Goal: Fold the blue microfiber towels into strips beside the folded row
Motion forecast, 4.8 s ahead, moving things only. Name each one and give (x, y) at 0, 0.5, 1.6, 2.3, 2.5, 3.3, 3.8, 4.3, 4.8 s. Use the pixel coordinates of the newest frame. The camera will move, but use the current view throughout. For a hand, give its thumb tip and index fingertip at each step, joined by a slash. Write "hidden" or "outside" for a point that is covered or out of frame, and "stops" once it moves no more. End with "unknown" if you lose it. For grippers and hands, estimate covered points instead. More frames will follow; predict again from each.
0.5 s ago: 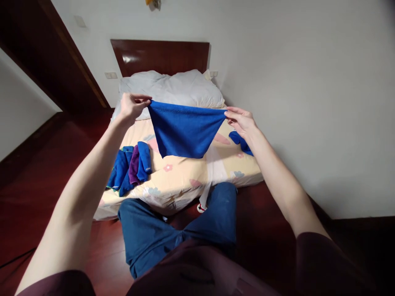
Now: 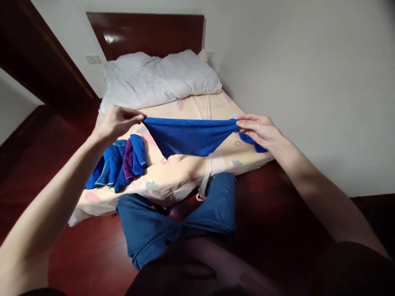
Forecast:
blue microfiber towel: (190, 136) (186, 157) (178, 156) (179, 160) (179, 161) stops
left hand: (145, 116)/(145, 116) (152, 130)/(149, 129) (161, 175)/(159, 174) (159, 182)/(159, 180) (160, 176)/(160, 176) (161, 143)/(161, 143) stops
right hand: (231, 122)/(236, 118) (221, 128)/(223, 125) (200, 168)/(201, 168) (204, 174)/(203, 175) (203, 172)/(203, 173) (191, 140)/(191, 140) (193, 138)/(193, 140) (189, 139)/(191, 140) (188, 135)/(190, 137)

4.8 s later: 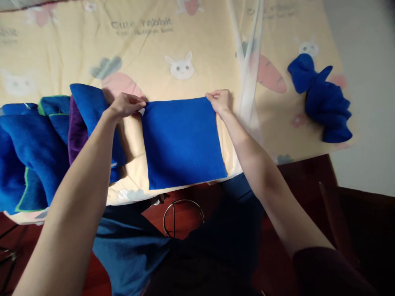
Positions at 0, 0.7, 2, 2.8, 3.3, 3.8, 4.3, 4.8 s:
left hand: (146, 104)/(143, 104) (157, 105)/(157, 91) (167, 141)/(162, 127) (180, 173)/(175, 157) (163, 192)/(153, 174) (147, 210)/(147, 190) (152, 226)/(153, 216) (138, 203)/(137, 188)
right hand: (203, 90)/(205, 94) (190, 95)/(192, 88) (200, 132)/(201, 117) (181, 168)/(185, 150) (202, 174)/(209, 157) (215, 185)/(216, 168) (238, 191)/(231, 184) (235, 191)/(230, 183)

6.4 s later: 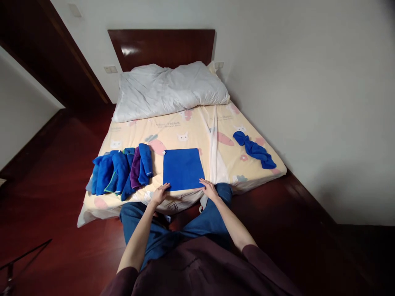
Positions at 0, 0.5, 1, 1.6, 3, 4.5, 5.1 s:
left hand: (163, 195)/(171, 186) (164, 188)/(169, 183) (166, 185)/(167, 184) (165, 183)/(165, 187) (164, 182)/(165, 185) (167, 191)/(170, 182) (165, 187)/(171, 180)
right hand: (205, 187)/(198, 182) (205, 185)/(200, 181) (204, 182)/(201, 179) (204, 178)/(204, 181) (205, 178)/(204, 178) (202, 186)/(197, 179) (202, 184)/(195, 178)

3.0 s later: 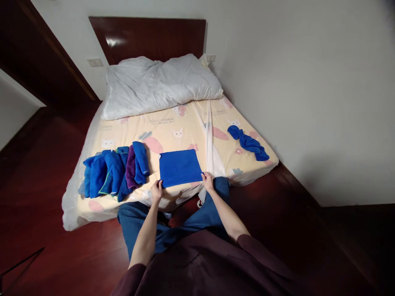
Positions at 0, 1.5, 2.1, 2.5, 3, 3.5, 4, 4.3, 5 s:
left hand: (161, 180)/(162, 183) (164, 189)/(167, 180) (162, 185)/(168, 178) (159, 193)/(165, 186) (160, 186)/(160, 189) (160, 185)/(159, 189) (160, 185)/(159, 189) (160, 185)/(159, 189) (160, 188)/(159, 184)
right hand: (202, 173)/(201, 174) (199, 182)/(194, 175) (200, 179)/(192, 174) (203, 183)/(197, 180) (200, 177)/(200, 179) (199, 175)/(201, 180) (199, 174)/(199, 177) (198, 174)/(199, 177) (202, 179)/(199, 174)

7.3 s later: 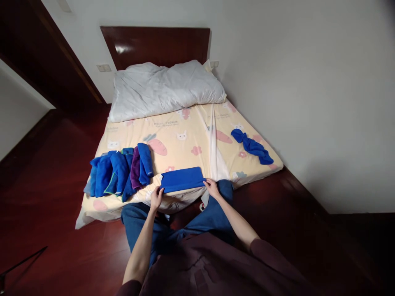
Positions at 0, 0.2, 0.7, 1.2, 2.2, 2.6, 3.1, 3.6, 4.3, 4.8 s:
left hand: (163, 188)/(162, 187) (162, 187)/(162, 187) (162, 185)/(162, 185) (167, 193)/(169, 184) (163, 195)/(166, 188) (162, 187)/(162, 186) (162, 186)/(162, 186) (162, 188)/(159, 182) (162, 198)/(158, 190) (178, 184)/(178, 187)
right hand: (203, 181)/(204, 183) (203, 180)/(203, 182) (202, 178)/(203, 180) (199, 186)/(195, 179) (203, 183)/(199, 180) (200, 176)/(200, 177) (200, 176)/(200, 177) (201, 177)/(201, 172) (204, 180)/(204, 172) (187, 188)/(183, 178)

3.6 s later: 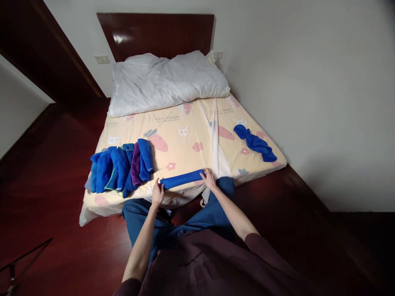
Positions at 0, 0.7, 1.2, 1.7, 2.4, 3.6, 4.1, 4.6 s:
blue microfiber towel: (182, 178) (182, 178) (183, 179) (184, 180) (176, 170) (144, 165) (153, 157) (154, 160)
left hand: (162, 184)/(160, 179) (163, 195)/(158, 187) (178, 181)/(178, 183) (173, 179)/(171, 182) (170, 163)/(166, 164) (147, 162)/(141, 158) (155, 156)/(151, 149) (155, 158)/(151, 152)
right hand: (201, 174)/(202, 169) (205, 177)/(205, 169) (188, 185)/(184, 175) (193, 182)/(186, 175) (188, 177)/(184, 172) (148, 175)/(148, 173) (153, 169)/(153, 168) (155, 172)/(156, 167)

